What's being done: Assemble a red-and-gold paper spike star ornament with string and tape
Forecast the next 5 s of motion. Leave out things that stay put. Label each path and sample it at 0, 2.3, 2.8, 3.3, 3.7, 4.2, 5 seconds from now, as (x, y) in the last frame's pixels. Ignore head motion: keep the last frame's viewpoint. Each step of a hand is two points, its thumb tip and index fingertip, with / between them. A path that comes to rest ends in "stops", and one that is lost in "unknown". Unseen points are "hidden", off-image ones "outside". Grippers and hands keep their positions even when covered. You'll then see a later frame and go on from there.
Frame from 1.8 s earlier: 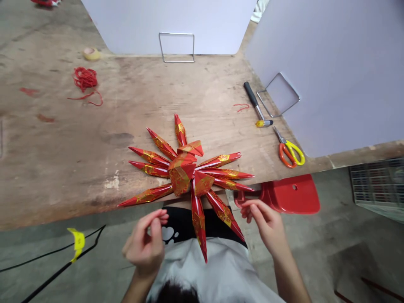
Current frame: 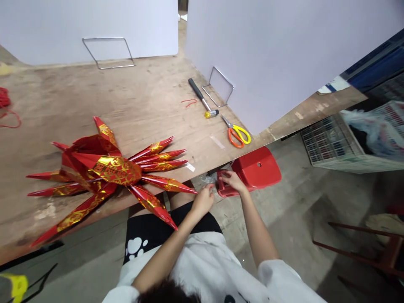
orange-and-yellow scissors: (235, 132) (268, 230) (265, 231) (275, 173) (238, 133) (231, 137) (231, 137)
strip of clear tape: hidden (227, 182) (226, 182) (218, 189) hidden hidden (132, 228)
left hand: (211, 195)/(216, 187) (231, 225)/(232, 198) (230, 224)/(232, 198) (226, 234)/(224, 207) (209, 267)/(206, 232) (185, 287)/(183, 267) (129, 247)/(108, 221)
right hand: (219, 178)/(220, 174) (267, 236)/(269, 243) (262, 236)/(267, 243) (270, 176)/(270, 182) (235, 136)/(245, 135) (215, 160)/(218, 161) (128, 221)/(134, 222)

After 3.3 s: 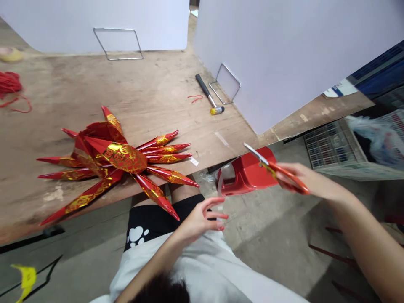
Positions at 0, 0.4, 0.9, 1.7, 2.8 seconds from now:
orange-and-yellow scissors: (278, 170) (242, 130) (236, 132) stops
strip of clear tape: (220, 183) hidden hidden (139, 210) hidden
left hand: (226, 226)/(224, 201) (208, 256)/(205, 224) (186, 269)/(186, 250) (134, 229)/(116, 203) (122, 179)/(82, 165)
right hand: (272, 172)/(271, 179) (239, 133)/(249, 133) (220, 153)/(222, 154) (137, 202)/(142, 204) (139, 126)/(149, 123)

